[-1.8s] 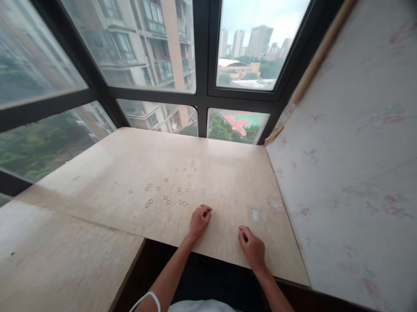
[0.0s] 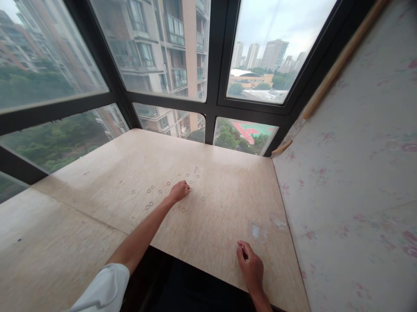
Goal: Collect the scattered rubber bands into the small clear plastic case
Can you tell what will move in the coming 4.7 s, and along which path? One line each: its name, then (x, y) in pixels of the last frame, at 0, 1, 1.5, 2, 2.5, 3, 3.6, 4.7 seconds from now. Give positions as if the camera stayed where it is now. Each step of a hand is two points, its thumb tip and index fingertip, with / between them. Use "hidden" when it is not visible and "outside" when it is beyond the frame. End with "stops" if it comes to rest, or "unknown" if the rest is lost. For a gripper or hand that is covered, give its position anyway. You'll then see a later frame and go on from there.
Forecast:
thin rubber band: (190, 190) (207, 194) (248, 216) hidden hidden hidden hidden hidden
thin rubber band: (203, 198) (203, 198) (203, 198) (203, 198) (203, 198) (204, 198) (216, 204) (258, 224)
left hand: (189, 190)/(190, 192) (207, 192)/(205, 194) (248, 216)/(247, 213) (232, 214)/(233, 215) (202, 229)/(206, 228) (201, 231)/(205, 231) (202, 231)/(205, 231) (205, 229)/(207, 228)
right hand: (240, 247)/(237, 243) (240, 246)/(236, 244) (241, 247)/(236, 243) (241, 247)/(236, 244) (220, 219)/(217, 214) (201, 201)/(203, 197) (214, 205)/(215, 209) (258, 222)/(259, 225)

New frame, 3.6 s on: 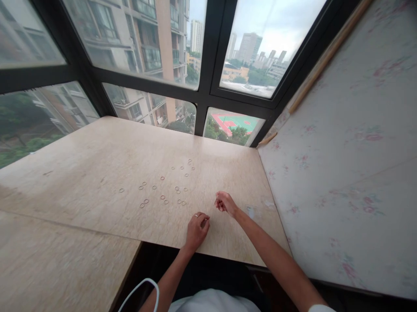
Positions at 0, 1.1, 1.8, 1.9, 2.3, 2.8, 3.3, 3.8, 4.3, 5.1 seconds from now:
thin rubber band: (217, 194) (255, 207) hidden hidden hidden hidden hidden hidden hidden hidden
thin rubber band: (186, 175) (186, 175) (186, 175) (186, 175) (186, 175) (186, 175) (191, 173) (231, 189) (249, 204) hidden
left hand: (206, 221)/(210, 220) (209, 218)/(210, 218) (203, 212)/(205, 212) (196, 199)/(197, 199) (183, 178)/(184, 175) (187, 175)/(186, 180) (192, 172)/(192, 175) (233, 188)/(232, 191) (248, 203)/(250, 205) (210, 219)/(212, 219)
right hand: (216, 195)/(216, 199) (256, 206)/(256, 208) (246, 230)/(242, 228) (245, 233)/(240, 230) (244, 232)/(240, 229) (244, 233)/(241, 231) (245, 230)/(241, 230) (246, 230)/(241, 229) (247, 231)/(241, 229) (241, 228)/(237, 229)

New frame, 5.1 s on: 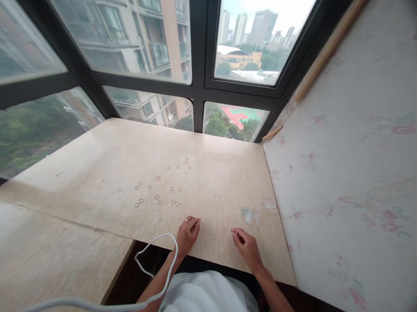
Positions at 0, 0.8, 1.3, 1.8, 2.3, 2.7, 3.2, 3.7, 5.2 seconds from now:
thin rubber band: (150, 187) (150, 187) (150, 187) (149, 190) (149, 193) (156, 195) (194, 204) (250, 215) hidden
left hand: (200, 223)/(203, 222) (196, 226)/(201, 225) (195, 230)/(195, 236) (194, 231)/(193, 236) (194, 229)/(195, 235) (195, 228)/(196, 233) (196, 226)/(200, 226) (199, 223)/(201, 224) (134, 191)/(135, 189)
right hand: (233, 233)/(229, 233) (172, 196)/(169, 191) (149, 195)/(151, 189) (153, 195)/(154, 189) (147, 198)/(149, 194) (156, 197)/(156, 197) (195, 204)/(196, 204) (251, 214)/(249, 214) (226, 237)/(223, 230)

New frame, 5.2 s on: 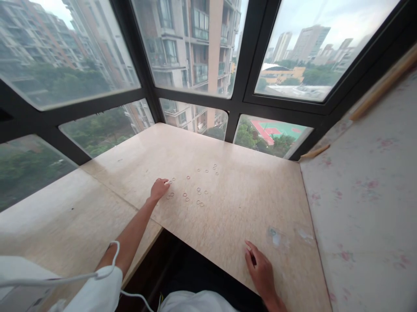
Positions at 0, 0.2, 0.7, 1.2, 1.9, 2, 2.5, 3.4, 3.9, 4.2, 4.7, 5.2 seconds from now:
thin rubber band: (171, 182) (171, 182) (169, 183) (175, 186) (258, 225) (265, 229) (273, 224) hidden hidden hidden hidden hidden
left hand: (169, 184)/(170, 182) (171, 183)/(171, 185) (168, 184)/(167, 185) (177, 185)/(175, 186) (259, 225)/(257, 222) (266, 228)/(264, 227) (271, 225)/(273, 225) (198, 219)/(201, 219) (197, 221)/(200, 220) (196, 222)/(199, 223) stops
right hand: (248, 251)/(245, 243) (248, 251)/(245, 242) (248, 249)/(245, 241) (249, 249)/(245, 241) (251, 248)/(245, 239) (251, 248)/(245, 239) (251, 248)/(245, 241) (243, 233)/(240, 231) (180, 188)/(180, 186) (158, 187)/(161, 182) (159, 186)/(160, 182) unknown

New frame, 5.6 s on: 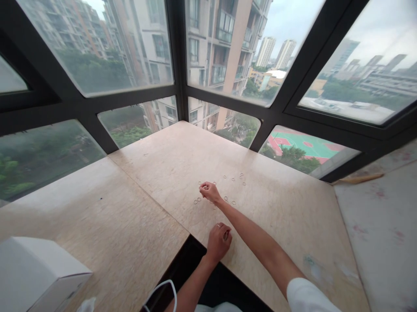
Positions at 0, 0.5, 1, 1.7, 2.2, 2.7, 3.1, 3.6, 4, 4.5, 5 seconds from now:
thin rubber band: (201, 187) (253, 203) (327, 262) (323, 261) hidden hidden hidden hidden hidden hidden hidden
left hand: (227, 233)/(231, 232) (230, 232)/(233, 232) (233, 231)/(232, 230) (234, 232)/(232, 230) (233, 231)/(232, 230) (215, 209)/(216, 200) (208, 201)/(209, 195) (194, 199)/(194, 197) (216, 190)/(214, 188) (234, 179)/(234, 180) (234, 179)/(233, 181)
right hand: (199, 188)/(199, 190) (253, 205)/(252, 205) (326, 260)/(320, 261) (325, 262)/(319, 260) (298, 271)/(291, 260) (289, 270)/(280, 261) (289, 269)/(281, 261) (289, 270)/(280, 263) stops

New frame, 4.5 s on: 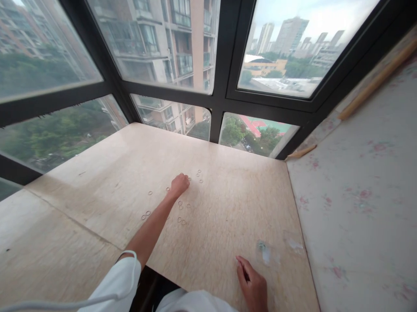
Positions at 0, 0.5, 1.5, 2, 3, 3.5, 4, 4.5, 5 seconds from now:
thin rubber band: (190, 179) (189, 180) (260, 238) (274, 247) hidden hidden hidden hidden hidden
thin rubber band: (201, 181) (201, 181) (201, 181) (201, 181) (201, 181) (201, 181) (205, 185) (211, 195) (267, 233)
left hand: (188, 181)/(189, 181) (189, 180)/(189, 183) (258, 236)/(260, 238) (271, 247)/(273, 249) (206, 244)/(212, 239) (203, 247)/(210, 245) stops
right hand: (240, 265)/(235, 259) (239, 265)/(233, 260) (241, 264)/(235, 256) (241, 264)/(237, 265) (216, 223)/(215, 210) (197, 187)/(200, 184) (202, 190)/(204, 185) (208, 194)/(210, 195) (268, 231)/(267, 236)

